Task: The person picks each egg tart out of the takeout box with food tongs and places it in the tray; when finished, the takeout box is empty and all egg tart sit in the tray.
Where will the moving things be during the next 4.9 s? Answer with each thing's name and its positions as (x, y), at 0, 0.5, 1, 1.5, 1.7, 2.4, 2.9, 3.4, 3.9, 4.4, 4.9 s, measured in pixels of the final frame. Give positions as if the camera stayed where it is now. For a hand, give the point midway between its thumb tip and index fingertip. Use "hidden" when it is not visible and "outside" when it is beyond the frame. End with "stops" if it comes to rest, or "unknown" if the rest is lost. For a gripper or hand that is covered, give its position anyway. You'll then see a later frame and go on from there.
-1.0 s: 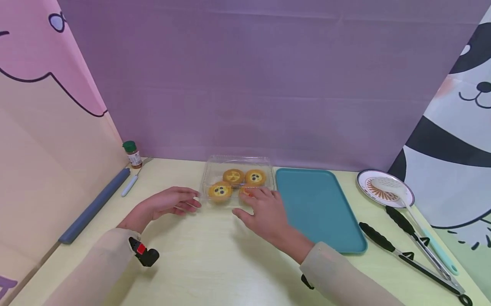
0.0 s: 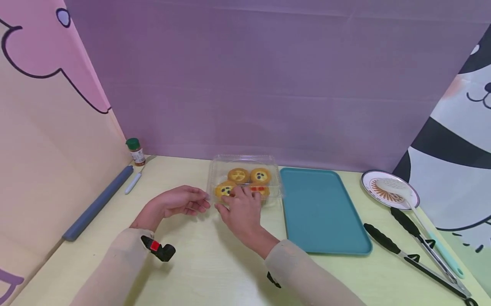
clear plastic hinged takeout box: (244, 181) (244, 181) (245, 180) (245, 179) (245, 178) (245, 176) (246, 176) (247, 175) stops
right hand: (212, 200) (213, 198) (214, 197) (216, 187) (216, 181) (217, 167) (217, 165) (216, 164) (218, 161) (220, 158) (219, 145)

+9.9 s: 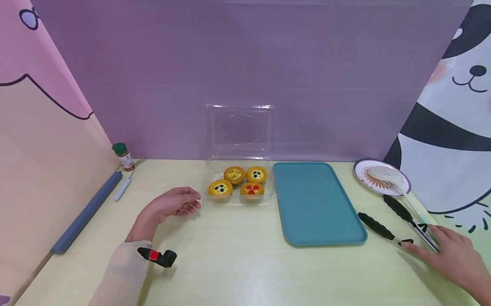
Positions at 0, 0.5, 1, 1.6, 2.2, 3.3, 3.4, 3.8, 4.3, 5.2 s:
black-tipped metal food tongs: (415, 241) (415, 241) (414, 240) (414, 238) (420, 220) (332, 178) (327, 176) (303, 172) (284, 172) (276, 170)
right hand: (406, 231) (404, 230) (404, 229) (403, 230) (406, 216) (318, 178) (312, 176) (286, 174) (266, 169) (258, 168)

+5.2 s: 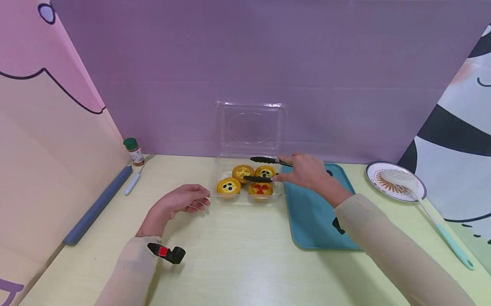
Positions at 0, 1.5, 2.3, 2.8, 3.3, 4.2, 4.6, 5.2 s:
black-tipped metal food tongs: (286, 171) (279, 170) (278, 170) (283, 168) (300, 164) (339, 175) (337, 178) (333, 178)
egg tart with yellow fruit pieces: (243, 173) (243, 173) (244, 173) (246, 166) (260, 156) (302, 165) (302, 171) (300, 173)
right hand: (268, 167) (259, 167) (257, 168) (264, 164) (286, 160) (324, 170) (321, 174) (317, 174)

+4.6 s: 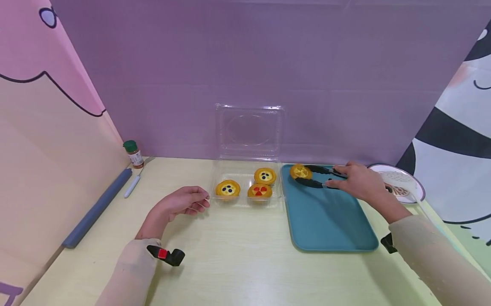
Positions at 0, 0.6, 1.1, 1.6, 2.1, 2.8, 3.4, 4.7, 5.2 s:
black-tipped metal food tongs: (336, 179) (332, 180) (334, 180) (338, 172) (324, 166) (283, 174) (275, 173) (263, 177) (263, 180)
right hand: (321, 175) (316, 175) (319, 175) (324, 168) (310, 163) (264, 175) (255, 175) (246, 176) (247, 180)

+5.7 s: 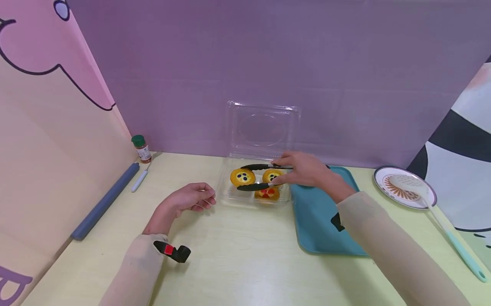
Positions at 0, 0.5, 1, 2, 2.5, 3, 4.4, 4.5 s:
black-tipped metal food tongs: (280, 174) (293, 171) (319, 168) (373, 181) (369, 183) stops
egg tart with blueberries: (242, 178) (252, 169) (278, 161) (338, 172) (336, 175) stops
right hand: (264, 172) (279, 168) (306, 165) (358, 176) (354, 178) stops

